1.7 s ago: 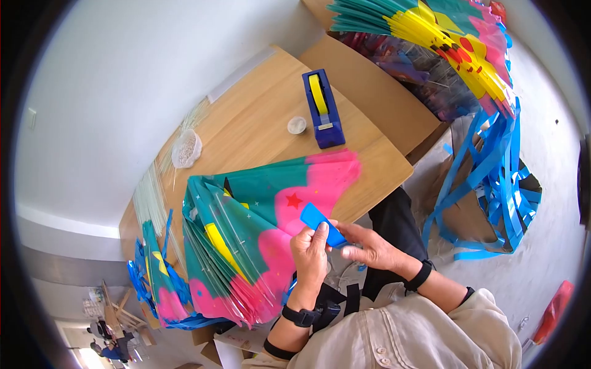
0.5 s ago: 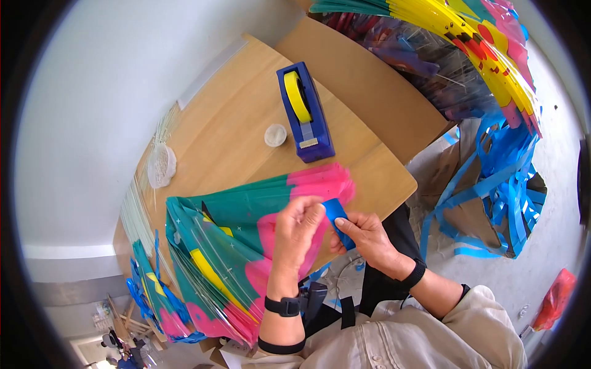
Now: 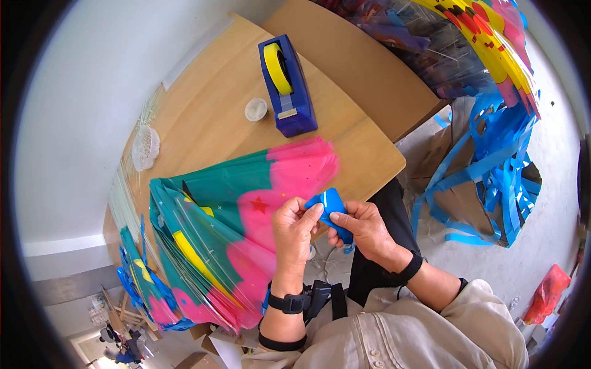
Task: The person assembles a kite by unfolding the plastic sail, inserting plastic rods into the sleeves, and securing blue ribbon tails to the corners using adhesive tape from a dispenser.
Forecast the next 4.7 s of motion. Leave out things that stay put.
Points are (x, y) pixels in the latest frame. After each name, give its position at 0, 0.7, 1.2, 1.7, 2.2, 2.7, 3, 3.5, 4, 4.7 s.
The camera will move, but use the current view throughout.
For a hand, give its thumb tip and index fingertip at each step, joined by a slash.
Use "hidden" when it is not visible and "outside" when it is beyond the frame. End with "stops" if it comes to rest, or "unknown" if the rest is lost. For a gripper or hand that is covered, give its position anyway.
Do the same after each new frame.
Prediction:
bunch of blue ribbon tails: (331, 210) (335, 218) (341, 214) (347, 208) (353, 201) (319, 194) (318, 189) (317, 185) (314, 189) (311, 184)
left hand: (320, 203)/(314, 211) (337, 207)/(332, 213) (335, 204)/(332, 203) (332, 206)/(326, 208) (334, 203)/(328, 213) (306, 184)/(301, 189) (299, 200)/(302, 179) (307, 199)/(306, 175) (307, 199)/(306, 172) (292, 194)/(295, 168)
right hand: (333, 212)/(328, 219) (336, 220)/(332, 232) (338, 220)/(334, 226) (342, 215)/(339, 216) (355, 198)/(350, 201) (326, 200)/(327, 203) (322, 195)/(322, 197) (330, 196)/(327, 191) (330, 206)/(324, 195) (329, 207)/(323, 194)

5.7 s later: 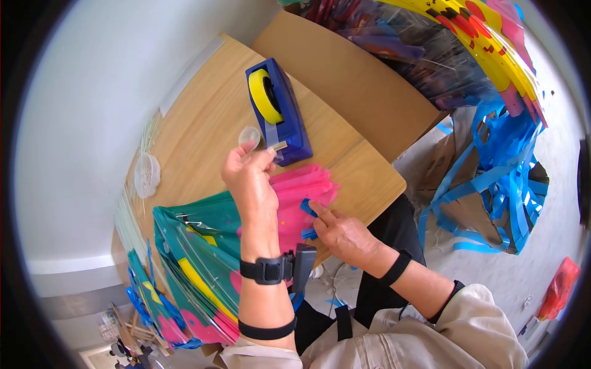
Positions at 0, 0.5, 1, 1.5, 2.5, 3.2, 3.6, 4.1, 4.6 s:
bunch of blue ribbon tails: (308, 212) (309, 213) (309, 214) (310, 215) (314, 280) (332, 246) (318, 222) (315, 217) (314, 217)
teal and pink kite sail: (228, 224) (228, 224) (228, 224) (228, 224) (226, 251) (216, 272) stops
piece of clear tape: (271, 143) (282, 157) (305, 192) (309, 196) hidden hidden hidden hidden hidden
left hand: (269, 149)/(256, 141) (285, 159)/(282, 159) (297, 201)/(301, 187) (299, 192)/(305, 182) (275, 237)/(286, 211) (314, 245)/(313, 245) (305, 208)/(302, 208) (304, 202)/(298, 205) (303, 201)/(293, 205)
right hand: (327, 233)/(323, 224) (326, 236)/(322, 224) (325, 235)/(323, 225) (327, 236)/(322, 224) (330, 275)/(322, 269) (329, 251)/(328, 255) (329, 227)/(320, 216) (329, 225)/(319, 211) (329, 222)/(315, 205)

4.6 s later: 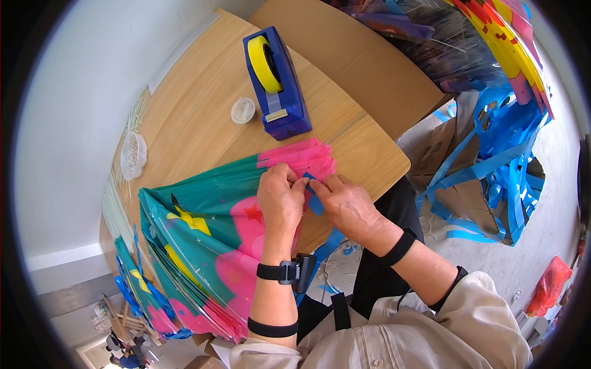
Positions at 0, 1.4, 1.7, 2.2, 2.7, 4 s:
bunch of blue ribbon tails: (313, 196) (313, 192) (312, 194) (312, 194) (315, 196) (321, 274)
teal and pink kite sail: (232, 201) (232, 201) (232, 201) (232, 201) (232, 201) (212, 254)
piece of clear tape: hidden (269, 116) (279, 130) (297, 160) (310, 172) hidden
left hand: (301, 179)/(290, 182) (263, 126)/(251, 120) (276, 133)/(276, 135) (292, 160)/(288, 146) (298, 166)/(307, 158) (255, 245)/(265, 222)
right hand: (330, 202)/(315, 182) (329, 203)/(316, 183) (329, 204)/(316, 182) (326, 204)/(319, 185) (326, 203)/(319, 186) (330, 272)/(315, 262)

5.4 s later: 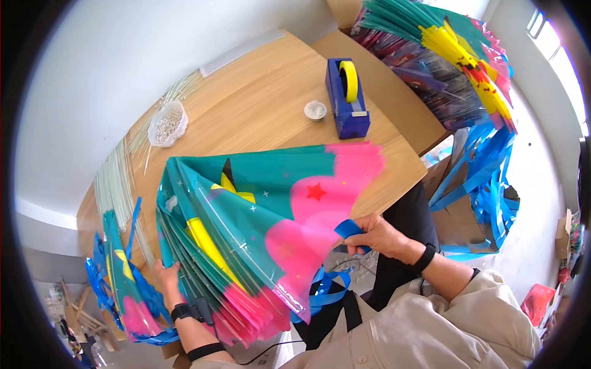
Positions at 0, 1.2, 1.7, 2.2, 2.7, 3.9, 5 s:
bunch of blue ribbon tails: (351, 232) (379, 190) (381, 186) (373, 192) (378, 185) (357, 182) (355, 184)
teal and pink kite sail: (251, 238) (340, 159) stops
left hand: (176, 264)/(167, 260) (307, 131)/(317, 109) (351, 161)/(344, 168) (368, 190)/(364, 195) (366, 183)/(364, 188) (349, 180)/(344, 176) (347, 110)/(345, 108)
right hand: (345, 242)/(345, 244) (377, 194)/(380, 204) (377, 187)/(372, 193) (373, 193)/(369, 199) (382, 185)/(373, 179) (368, 196)/(361, 183) (371, 198)/(360, 181)

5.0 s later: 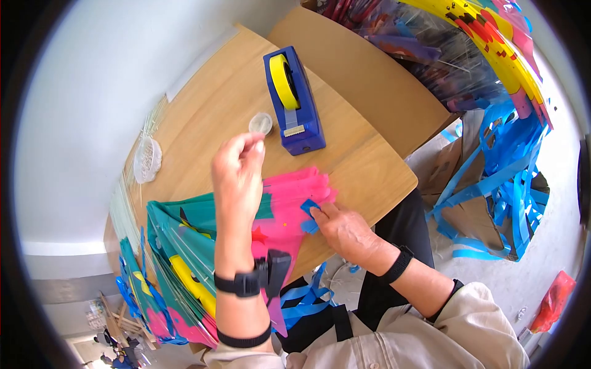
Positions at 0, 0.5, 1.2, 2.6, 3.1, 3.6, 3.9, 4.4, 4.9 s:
bunch of blue ribbon tails: (309, 214) (310, 209) (311, 216) (312, 216) (313, 224) (317, 276) (338, 239) (326, 236) (325, 231)
teal and pink kite sail: (211, 218) (211, 218) (211, 218) (211, 218) (252, 224) (226, 256) (217, 272) (217, 266) (217, 266)
piece of clear tape: hidden (292, 119) (302, 140) (313, 198) (305, 206) hidden hidden hidden hidden
left hand: (257, 144)/(260, 138) (287, 122)/(289, 129) (300, 141)/(301, 145) (302, 199)/(301, 194) (276, 186)/(270, 178) (273, 271)/(274, 264) (245, 326)/(243, 323) (314, 234)/(312, 235) (304, 225)/(304, 217)
right hand: (331, 230)/(316, 210) (330, 231)/(316, 210) (329, 235)/(315, 210) (332, 229)/(316, 209) (331, 235)/(321, 226) (325, 275)/(320, 268) (333, 242)/(335, 248) (324, 240)/(329, 247) (324, 233)/(329, 240)

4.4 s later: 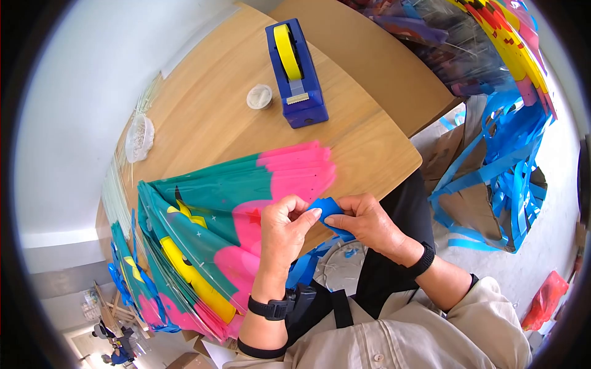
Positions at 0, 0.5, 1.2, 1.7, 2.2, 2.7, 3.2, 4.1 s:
bunch of blue ribbon tails: (328, 213) (328, 207) (330, 203) (318, 207) (316, 196) (315, 196) (316, 200) (315, 194)
left hand: (315, 210)/(313, 212) (306, 200)/(305, 192) (308, 201)/(309, 209) (302, 201)/(299, 204) (308, 192)/(300, 193) (304, 208)/(306, 190) (308, 213)/(309, 193) (292, 91)/(281, 80)
right hand: (326, 218)/(331, 225) (327, 209)/(330, 218) (329, 201)/(322, 201) (327, 213)/(323, 209) (329, 207)/(325, 201) (331, 207)/(325, 201) (337, 215)/(323, 192) (331, 214)/(324, 192)

